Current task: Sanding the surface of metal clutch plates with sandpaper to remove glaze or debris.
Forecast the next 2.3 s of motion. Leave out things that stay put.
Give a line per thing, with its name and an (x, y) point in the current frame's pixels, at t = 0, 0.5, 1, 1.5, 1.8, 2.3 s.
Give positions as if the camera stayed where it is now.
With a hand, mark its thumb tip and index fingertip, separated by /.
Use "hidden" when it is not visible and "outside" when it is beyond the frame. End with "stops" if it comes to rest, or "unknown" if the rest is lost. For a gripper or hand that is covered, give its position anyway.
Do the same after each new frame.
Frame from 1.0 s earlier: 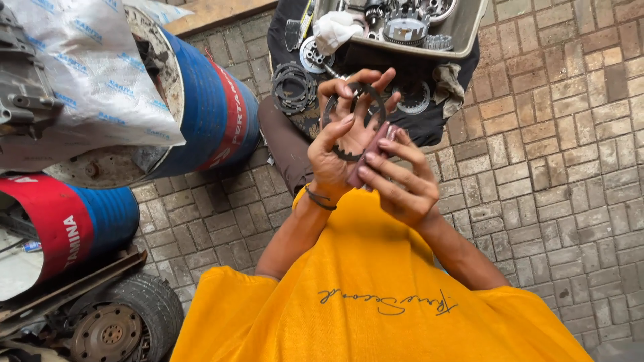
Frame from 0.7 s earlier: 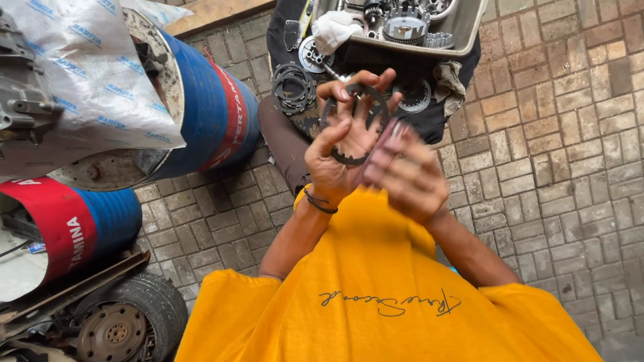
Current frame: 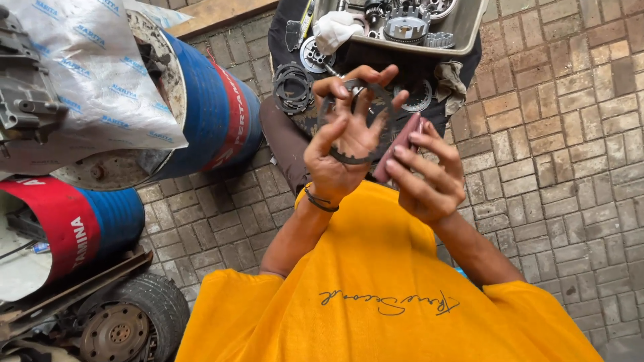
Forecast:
folded maroon sandpaper: (399, 148) (375, 162) (385, 152) (431, 113) (411, 118) (396, 129)
left hand: (350, 122)/(341, 98) (344, 121)/(344, 90) (344, 111)/(357, 82) (301, 90)/(335, 64) (322, 96)/(344, 68) (330, 101)/(353, 78)
right hand: (393, 163)/(387, 163) (367, 189)/(360, 185) (368, 179)/(366, 175) (443, 108)/(447, 98) (407, 129)/(402, 123) (382, 143)/(383, 141)

